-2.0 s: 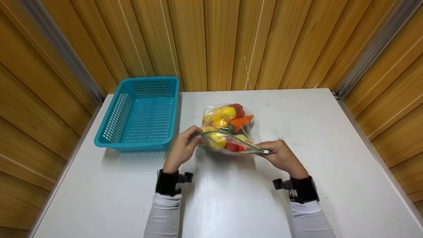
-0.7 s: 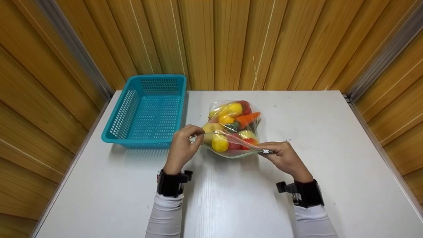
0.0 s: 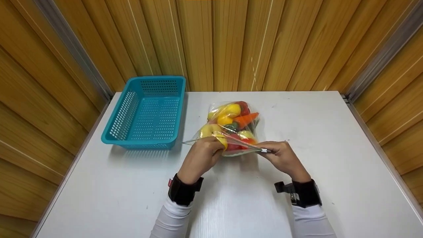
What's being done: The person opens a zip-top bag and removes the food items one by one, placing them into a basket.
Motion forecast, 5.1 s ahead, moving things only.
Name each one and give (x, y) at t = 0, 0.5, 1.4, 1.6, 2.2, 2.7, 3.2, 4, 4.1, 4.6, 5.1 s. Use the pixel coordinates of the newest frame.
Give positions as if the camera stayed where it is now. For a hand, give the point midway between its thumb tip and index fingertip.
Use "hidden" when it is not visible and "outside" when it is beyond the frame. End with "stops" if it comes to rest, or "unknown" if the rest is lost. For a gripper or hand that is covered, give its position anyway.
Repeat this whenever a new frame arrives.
small yellow pear: (221, 142) (221, 142) (226, 140) (226, 140) (225, 139) (225, 140) (226, 141) (225, 139) (223, 138) (205, 129) (178, 122)
left hand: (226, 152) (230, 147) (232, 143) (232, 142) (230, 145) (230, 145) (232, 145) (230, 144) (229, 142) (211, 131) (183, 124)

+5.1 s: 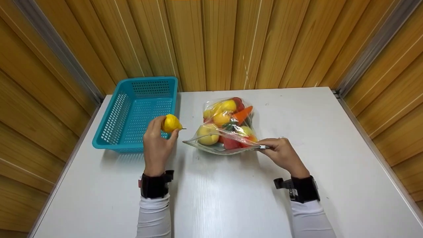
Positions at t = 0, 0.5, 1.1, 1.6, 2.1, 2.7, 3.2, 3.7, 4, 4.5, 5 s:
small yellow pear: (171, 124) (155, 125) (155, 133) (163, 135) (160, 137) stops
left hand: (177, 125) (159, 125) (161, 131) (163, 136) (192, 133) (225, 155) (218, 150) (215, 148) (213, 145) (217, 141) (216, 146)

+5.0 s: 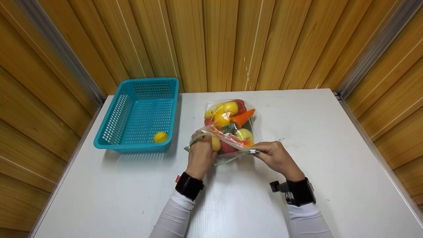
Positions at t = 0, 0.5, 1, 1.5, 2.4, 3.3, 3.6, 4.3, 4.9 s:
large pale yellow apple: (211, 142) (212, 145) (214, 147) (216, 148) (215, 148) (200, 140) (195, 134) (178, 127) (160, 127)
left hand: (217, 147) (216, 149) (220, 153) (222, 152) (223, 150) (204, 140) (197, 134) (180, 126) (162, 125)

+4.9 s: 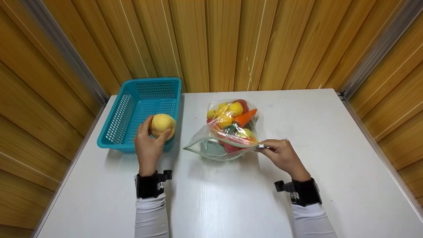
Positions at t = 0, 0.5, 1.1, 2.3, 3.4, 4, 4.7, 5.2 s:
large pale yellow apple: (163, 126) (151, 128) (148, 130) (146, 134) (139, 137) stops
left hand: (165, 125) (155, 127) (152, 129) (146, 132) (184, 133) (228, 155) (231, 144) (237, 139)

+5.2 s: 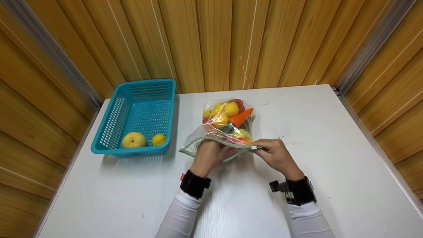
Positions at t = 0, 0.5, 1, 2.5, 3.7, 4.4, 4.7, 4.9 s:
red apple: (227, 145) (225, 146) (225, 148) (216, 150) (213, 149) (192, 133) (186, 130) (177, 129)
left hand: (233, 139) (232, 141) (231, 144) (221, 154) (219, 151) (197, 135) (189, 132) (182, 131)

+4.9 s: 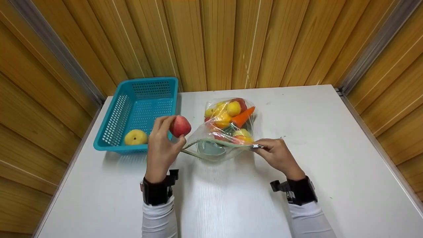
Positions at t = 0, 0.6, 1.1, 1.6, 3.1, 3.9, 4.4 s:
red apple: (180, 126) (157, 128) (146, 133) (148, 134) hidden (145, 138) (145, 138)
left hand: (184, 129) (162, 129) (149, 133) (152, 134) (161, 129) (228, 158) (231, 150)

